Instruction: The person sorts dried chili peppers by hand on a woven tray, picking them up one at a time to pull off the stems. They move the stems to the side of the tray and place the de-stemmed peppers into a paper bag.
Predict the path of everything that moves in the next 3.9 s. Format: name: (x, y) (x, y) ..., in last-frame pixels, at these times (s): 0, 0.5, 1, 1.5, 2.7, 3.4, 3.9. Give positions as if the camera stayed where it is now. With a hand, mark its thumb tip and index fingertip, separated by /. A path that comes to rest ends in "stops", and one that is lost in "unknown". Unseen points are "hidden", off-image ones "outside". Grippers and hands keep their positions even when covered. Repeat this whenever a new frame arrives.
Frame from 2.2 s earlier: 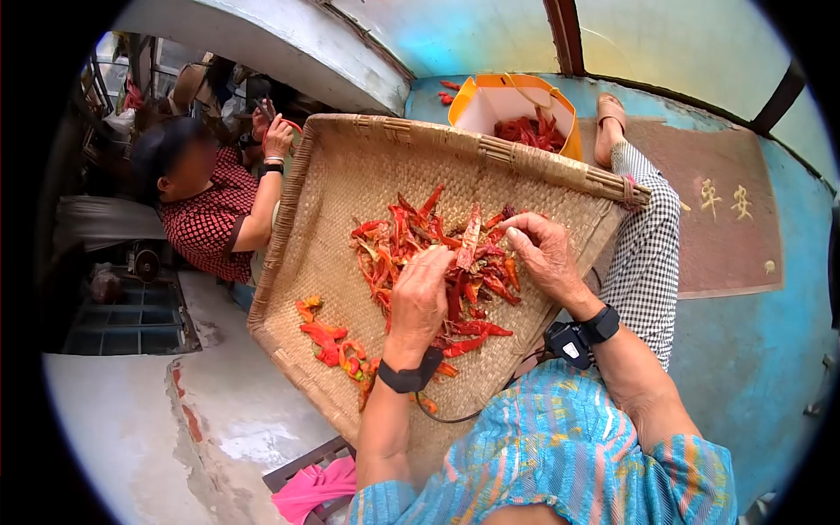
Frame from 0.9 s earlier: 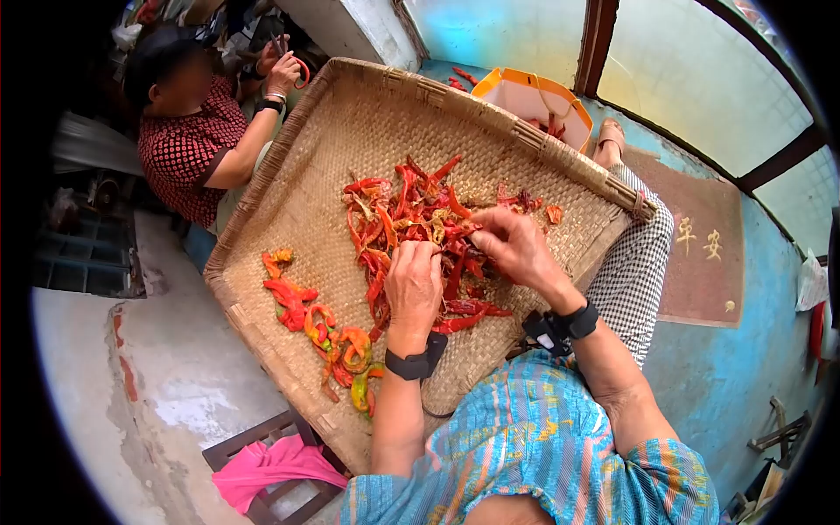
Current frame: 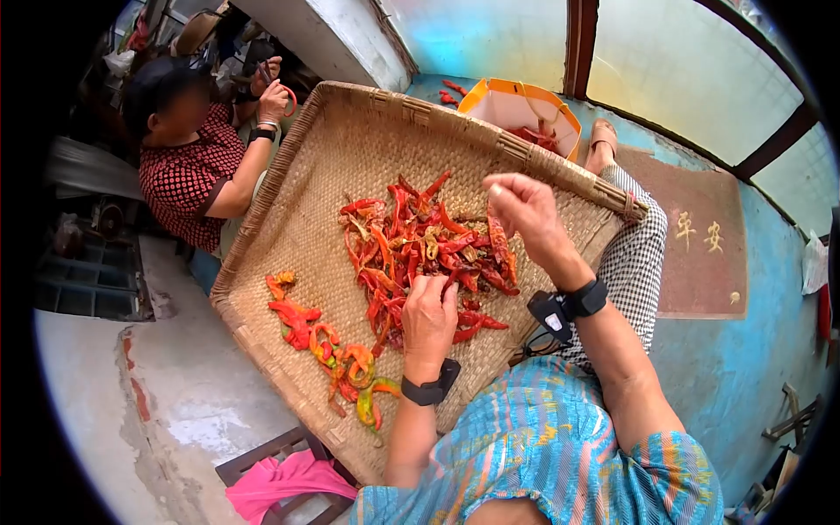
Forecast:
left hand: (454, 286)/(444, 275) (426, 267)/(430, 259) (468, 270)/(464, 263) (498, 241)/(487, 238) (436, 270)/(407, 238) (360, 206)/(341, 193) (414, 204)/(419, 193)
right hand: (491, 188)/(482, 186) (452, 266)/(462, 270) unknown

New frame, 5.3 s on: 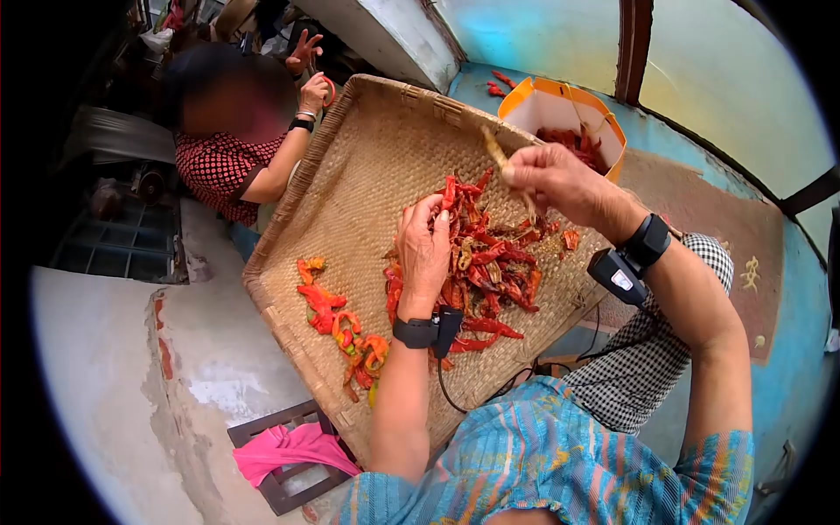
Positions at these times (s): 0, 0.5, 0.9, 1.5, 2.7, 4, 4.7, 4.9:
bright red chili: (449, 194) (472, 213) (509, 134) hidden hidden hidden hidden hidden
pale streaked red chili: hidden hidden hidden (420, 249) (421, 229) stops
slender red dried chili: hidden hidden hidden hidden hidden hidden (462, 246) (437, 243)
left hand: (441, 211)/(432, 193) (464, 231)/(450, 216) (443, 202)/(427, 186) (435, 232)/(434, 219) (433, 229)/(434, 217) (479, 248)/(478, 237) (468, 253)/(466, 240) (443, 244)/(440, 235)
right hand: (503, 170)/(513, 188) (480, 220)/(484, 233) (526, 116)/(521, 131) (498, 210)/(496, 211) (481, 222)/(478, 206) (486, 253)/(500, 263) (493, 199)/(489, 193) (483, 251)/(472, 228)

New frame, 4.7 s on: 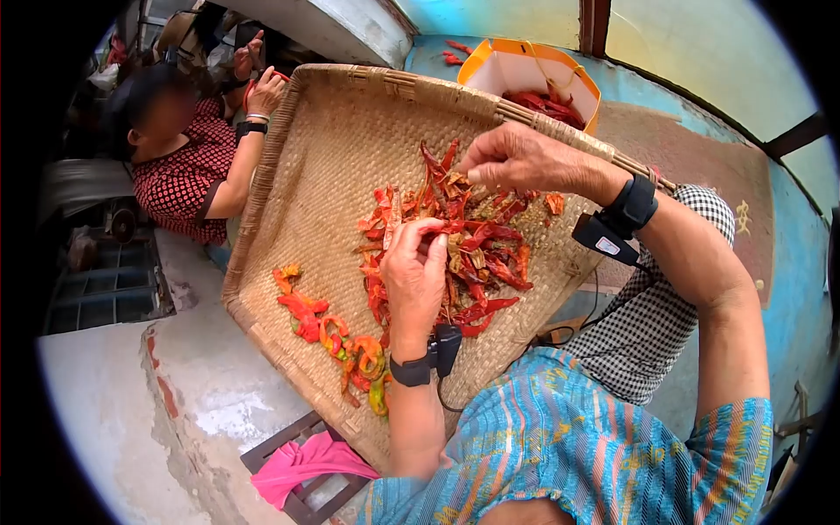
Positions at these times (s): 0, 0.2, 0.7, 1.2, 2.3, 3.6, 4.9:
slender red dried chili: (437, 231) (408, 234) (442, 231) (491, 62) (491, 90) hidden hidden
left hand: (445, 238)/(440, 224) (415, 235)/(410, 224) (423, 225)/(423, 217) (443, 246)/(430, 227) (422, 247)/(421, 238) (459, 233)/(460, 218) (422, 211)/(416, 205)
right hand: (463, 175)/(458, 168) (461, 235)/(445, 211) (478, 249)/(494, 241) (498, 81)/(487, 90) (496, 82)/(490, 96) (479, 206)/(466, 185) (474, 130)/(474, 140)

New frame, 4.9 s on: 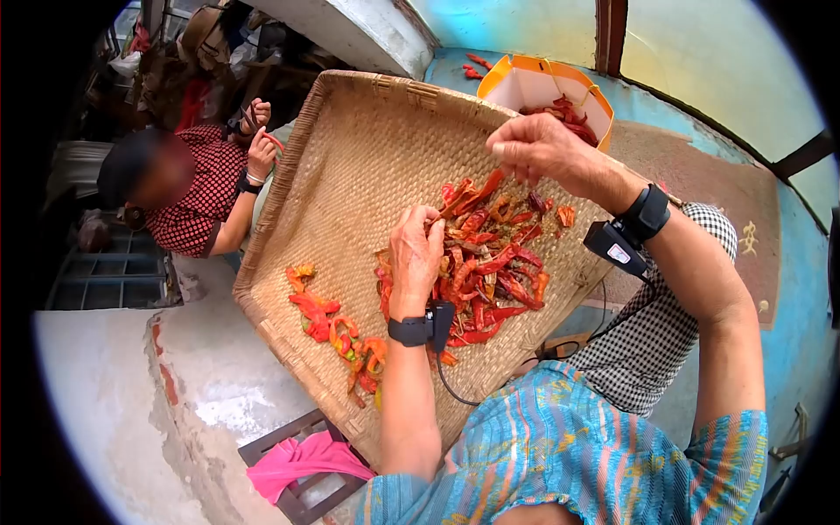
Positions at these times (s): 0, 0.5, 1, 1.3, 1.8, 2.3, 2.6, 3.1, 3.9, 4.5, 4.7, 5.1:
orange-red dried chili: (483, 192) (458, 199) hidden hidden hidden hidden hidden hidden hidden hidden hidden hidden
long orange-red dried chili: hidden hidden hidden (467, 202) (467, 181) (486, 174) (474, 110) hidden hidden hidden hidden hidden
pointed orange-red chili: hidden hidden hidden hidden hidden hidden (426, 208) (492, 182) (468, 190) (493, 126) hidden hidden
pointed bright orange chili: hidden hidden hidden hidden hidden hidden hidden hidden (452, 193) (421, 211) (431, 205) (490, 85)
left hand: (437, 219)/(432, 213) (456, 206)/(447, 195) (457, 205)/(456, 193) (453, 211)/(456, 197) (456, 205)/(447, 189) (436, 219)/(431, 218) (417, 224)/(415, 220) (484, 199)/(484, 188) (467, 201)/(462, 195) (452, 210)/(447, 198) (459, 202)/(453, 190) (482, 195)/(476, 174)
right hand: (492, 144)/(491, 153) (487, 177)/(491, 175) (507, 148)/(495, 130) (498, 201)/(500, 189) (488, 160)/(492, 157) (498, 150)/(497, 145) (511, 92)/(508, 87) (511, 197)/(506, 186) (514, 154)/(513, 150) (494, 142)/(498, 162) (498, 120)/(492, 129) (507, 100)/(503, 111)

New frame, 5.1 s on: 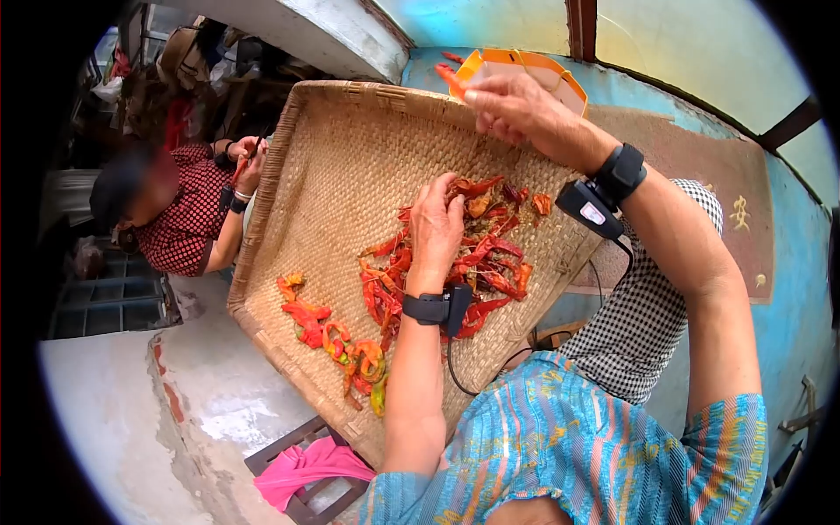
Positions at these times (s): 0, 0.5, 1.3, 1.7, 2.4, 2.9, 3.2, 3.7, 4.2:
thin red dried chili: hidden (453, 175) (453, 193) (471, 65) hidden hidden hidden hidden hidden
curled orange dried chili: hidden hidden hidden hidden (453, 195) (461, 174) (457, 101) hidden hidden
small brownish red chili: hidden hidden hidden hidden hidden (467, 198) (457, 161) stops
broad red dried chili: hidden hidden hidden hidden hidden hidden (473, 218) (451, 192) (491, 48)
left hand: (456, 191)/(448, 171) (445, 176)/(443, 171) (439, 205)/(434, 196) (468, 207)/(457, 182) (439, 199)/(438, 191) (439, 223)/(435, 211) (465, 230)/(457, 215) (447, 210)/(439, 209) (452, 174)/(440, 162)
right hand: (467, 94)/(467, 106) (452, 185)/(448, 170) (463, 189)/(459, 177) (492, 74)/(497, 65) (452, 200)/(464, 197) (458, 164)/(469, 162) (471, 92)/(466, 82) (452, 145)/(457, 124) (500, 37)/(499, 21)

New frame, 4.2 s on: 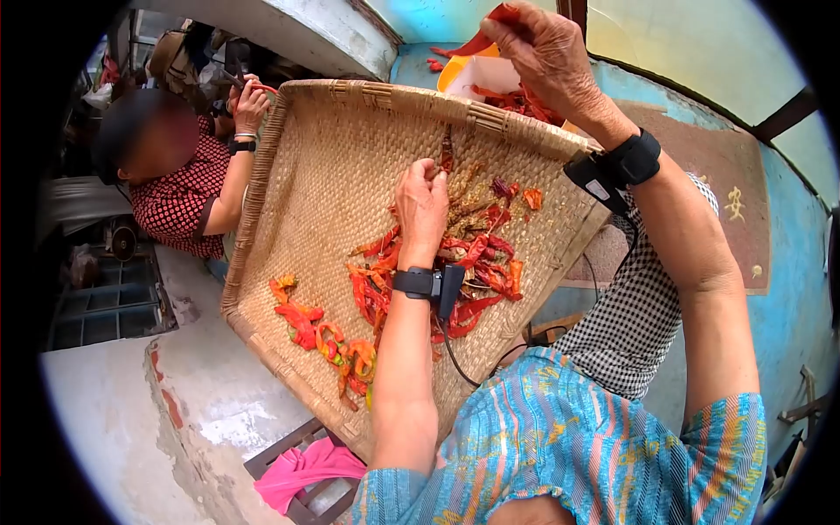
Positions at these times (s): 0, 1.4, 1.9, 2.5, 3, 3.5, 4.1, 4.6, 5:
brown shriveled chili: hidden (470, 210) (470, 210) (446, 190) (430, 195) (447, 189) hidden hidden hidden
left hand: (442, 170)/(429, 159) (445, 205)/(444, 198) (442, 192)/(424, 174) (440, 202)/(433, 196) (426, 192)/(422, 181) (448, 186)/(439, 176) (474, 208)/(464, 191) (462, 200)/(444, 187) (480, 268)/(499, 246)
right hand: (487, 29)/(486, 13) (488, 57)/(483, 45) (447, 127)/(452, 116) (459, 153)/(458, 152) (440, 155)/(440, 148) (453, 201)/(453, 184) (473, 107)/(461, 90) (447, 153)/(456, 150) (488, 73)/(486, 58)

